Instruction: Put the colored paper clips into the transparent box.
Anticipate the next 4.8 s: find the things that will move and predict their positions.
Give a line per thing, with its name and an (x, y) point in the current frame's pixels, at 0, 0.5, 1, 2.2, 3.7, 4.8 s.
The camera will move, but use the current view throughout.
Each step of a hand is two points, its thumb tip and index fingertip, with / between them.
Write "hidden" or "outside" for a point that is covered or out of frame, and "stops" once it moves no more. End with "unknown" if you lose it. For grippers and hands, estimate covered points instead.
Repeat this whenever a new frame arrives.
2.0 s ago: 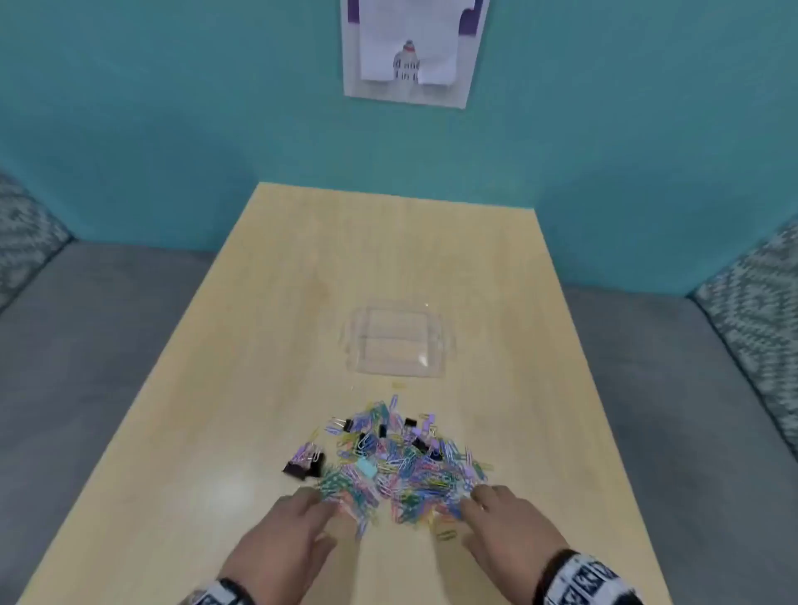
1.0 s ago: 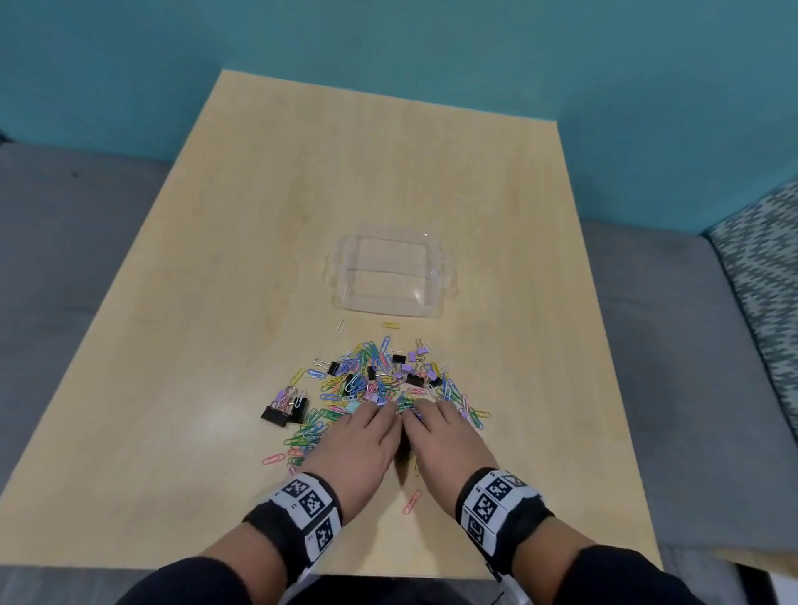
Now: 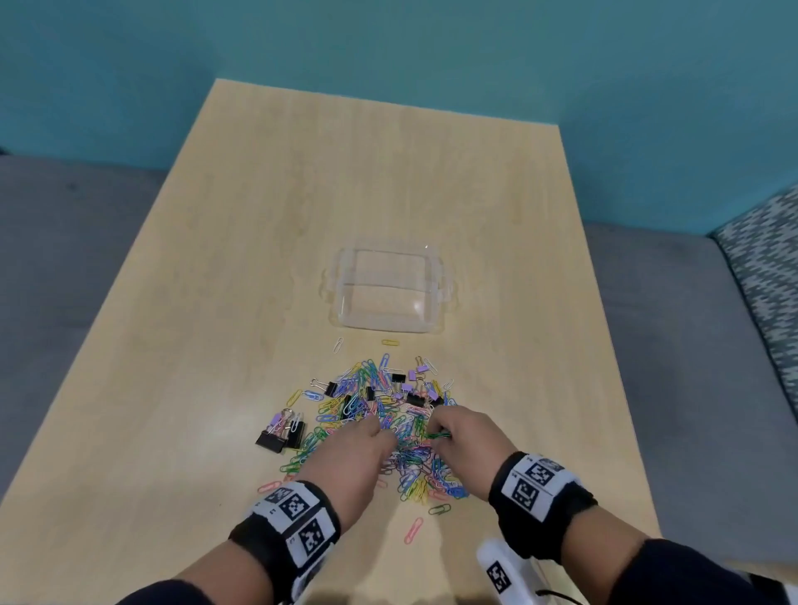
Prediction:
pile of colored paper clips: (389, 424) (386, 442) (386, 442) (381, 421) (385, 440) (381, 413)
left hand: (357, 463)/(379, 462) (375, 284)/(373, 286) (292, 500)/(289, 479) (327, 510)/(352, 494) (299, 418)/(302, 410) (339, 509)/(358, 494)
right hand: (436, 438)/(432, 439) (416, 295)/(413, 290) (474, 478)/(475, 426) (436, 489)/(402, 455) (448, 428)/(439, 404) (440, 497)/(412, 469)

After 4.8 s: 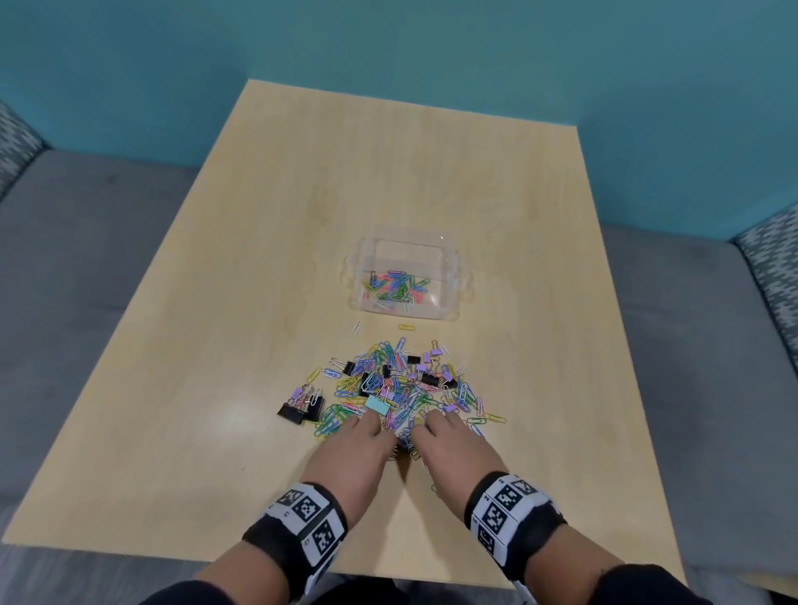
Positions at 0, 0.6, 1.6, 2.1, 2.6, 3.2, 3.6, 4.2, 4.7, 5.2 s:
light blue binder clip: (377, 404) (377, 404) (377, 404) (385, 392) (384, 390) (384, 390) (384, 390) (388, 385) stops
left hand: (354, 480)/(373, 466) (373, 403)/(373, 412) (358, 507)/(357, 443) (353, 471)/(380, 448) (367, 442)/(367, 449) (394, 268)/(395, 261) (320, 446)/(326, 424) (373, 464)/(391, 410) (342, 461)/(370, 448) (373, 391)/(380, 394)
right hand: (452, 473)/(425, 446) (450, 407)/(440, 407) (452, 510)/(445, 446) (436, 453)/(408, 430) (437, 429)/(433, 437) (430, 270)/(426, 260) (491, 439)/(480, 408) (419, 471)/(408, 417) (447, 440)/(419, 418) (434, 394)/(435, 392)

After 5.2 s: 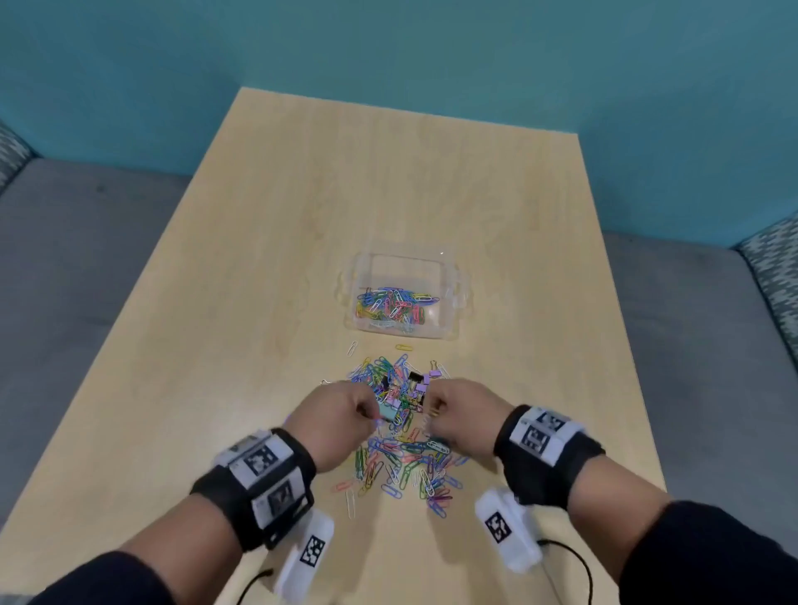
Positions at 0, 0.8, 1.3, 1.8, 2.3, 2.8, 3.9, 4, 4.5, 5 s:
pile of colored paper clips: (401, 434) (401, 434) (395, 409) (398, 406) (396, 412) (401, 421) (401, 421) (400, 422) (399, 426) (388, 396)
left hand: (369, 420)/(376, 424) (328, 517)/(333, 481) (375, 468)/(384, 416) (352, 491)/(378, 464) (369, 464)/(366, 462) (380, 363)/(372, 361) (389, 530)/(371, 475) (386, 507)/(367, 454) (351, 529)/(338, 468) (371, 474)/(389, 456)
right hand: (433, 423)/(434, 420) (466, 506)/(449, 455) (405, 467)/(403, 415) (415, 459)/(409, 445) (428, 460)/(422, 451) (432, 374)/(441, 370) (457, 502)/(462, 450) (460, 467)/(468, 419) (471, 488)/(486, 437) (424, 469)/(404, 448)

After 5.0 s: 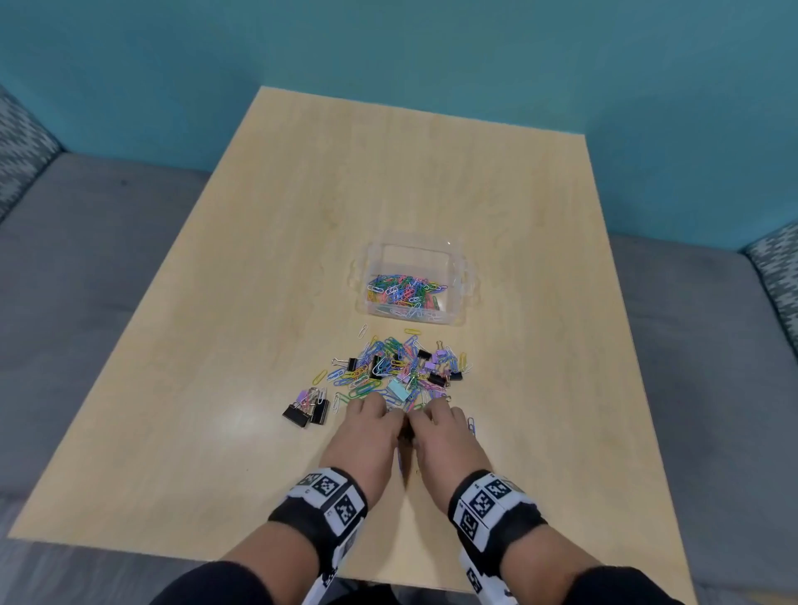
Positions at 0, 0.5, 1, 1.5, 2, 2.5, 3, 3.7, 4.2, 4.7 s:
small black binder clip: (352, 364) (352, 364) (352, 364) (352, 364) (352, 364) (368, 375) stops
pile of colored paper clips: (397, 377) (400, 382) (405, 401) (405, 401) (405, 401) (405, 401) (407, 380) (409, 379) (409, 390) (409, 390)
left hand: (379, 448)/(397, 432) (367, 439)/(384, 437) (367, 336)/(376, 329) (303, 317)/(322, 312) (314, 364)/(336, 365) (344, 386)/(362, 385) (389, 453)/(404, 406) (355, 460)/(380, 448) (374, 356)/(383, 349) (369, 346)/(373, 328)
right hand: (430, 444)/(411, 425) (445, 442)/(424, 433) (458, 324)/(453, 318) (476, 334)/(469, 317) (499, 434)/(488, 419) (462, 455)/(455, 430) (410, 461)/(408, 408) (439, 451)/(416, 428) (452, 355)/(444, 348) (458, 363)/(453, 333)

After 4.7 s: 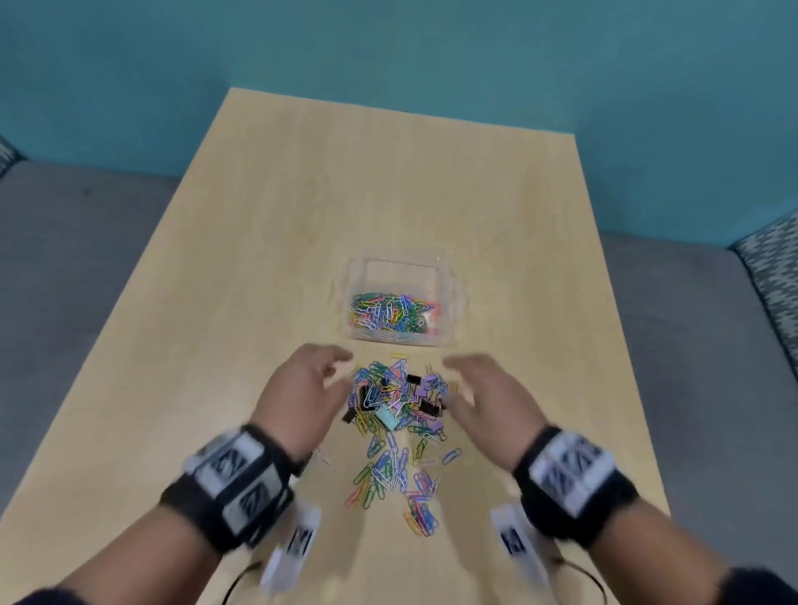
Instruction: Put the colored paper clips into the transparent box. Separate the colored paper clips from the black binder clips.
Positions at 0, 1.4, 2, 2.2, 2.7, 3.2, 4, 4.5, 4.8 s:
pile of colored paper clips: (395, 427) (396, 405) (406, 427) (406, 427) (406, 427) (406, 427) (392, 436) (389, 440) (398, 445)
medium black binder clip: (364, 397) (364, 397) (364, 397) (364, 397) (364, 397) (364, 397) (364, 397) (361, 406) (374, 427)
left hand: (350, 383)/(355, 361) (358, 477)/(386, 458) (363, 378)/(377, 380) (376, 303)/(389, 300) (363, 366)/(389, 352) (388, 371)/(394, 363) (311, 412)/(334, 411) (315, 405)/(350, 396) (331, 458)/(355, 455)
right hand: (448, 397)/(441, 362) (438, 489)/(413, 466) (446, 384)/(440, 382) (436, 308)/(432, 304) (493, 417)/(473, 407) (484, 443)/(464, 426) (463, 471)/(442, 448) (446, 476)/(428, 453) (437, 477)/(420, 456)

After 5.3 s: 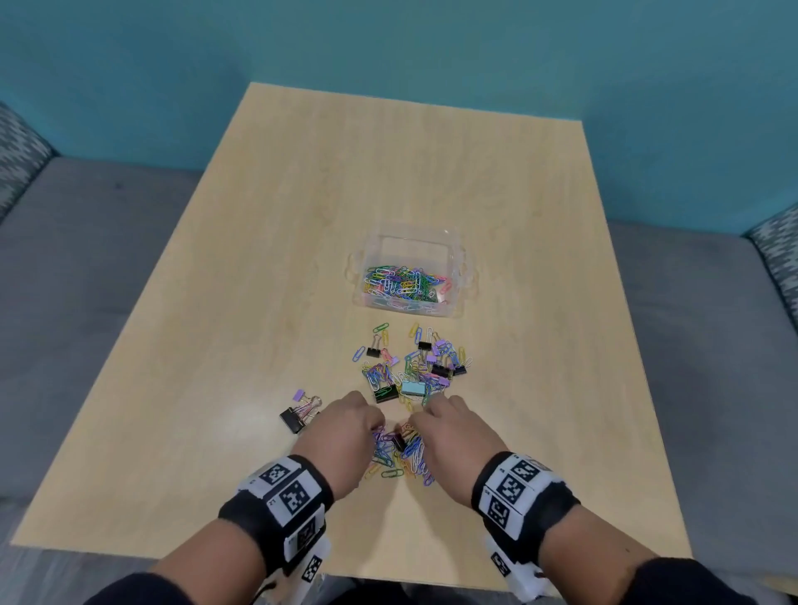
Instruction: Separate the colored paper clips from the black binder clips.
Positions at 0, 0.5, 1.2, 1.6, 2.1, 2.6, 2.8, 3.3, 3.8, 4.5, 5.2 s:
large black binder clip: (292, 419) (292, 419) (292, 419) (292, 419) (292, 419) (292, 419) (292, 419) (292, 418) (267, 416) (260, 409) (260, 409)
large black binder clip: (317, 423) (317, 423) (317, 423) (317, 423) (317, 423) (317, 423) (317, 423) (317, 423) (317, 423) (326, 450) (263, 429)
small black binder clip: (399, 442) (393, 434) (353, 404) (338, 392) (309, 379) stops
pile of colored paper clips: (409, 405) (412, 408) (412, 408) (412, 408) (405, 409) (405, 411) (406, 411) (399, 421) stops
left hand: (357, 431)/(381, 428) (358, 464)/(390, 456) (369, 452)/(377, 446) (328, 389)/(330, 398) (394, 463)/(374, 421) (389, 474)/(370, 442) (397, 486)/(388, 452) (303, 429)/(291, 420) (263, 405)/(259, 409) (283, 499)/(313, 463) (344, 454)/(336, 422)
right hand: (434, 442)/(420, 431) (460, 459)/(435, 421) (481, 473)/(455, 441) (441, 457)/(424, 417) (439, 472)/(428, 434) (433, 477)/(419, 433) (435, 481)/(417, 441) (448, 478)/(429, 439) (449, 476)/(431, 439) (452, 479)/(433, 445) (452, 483)/(434, 448)

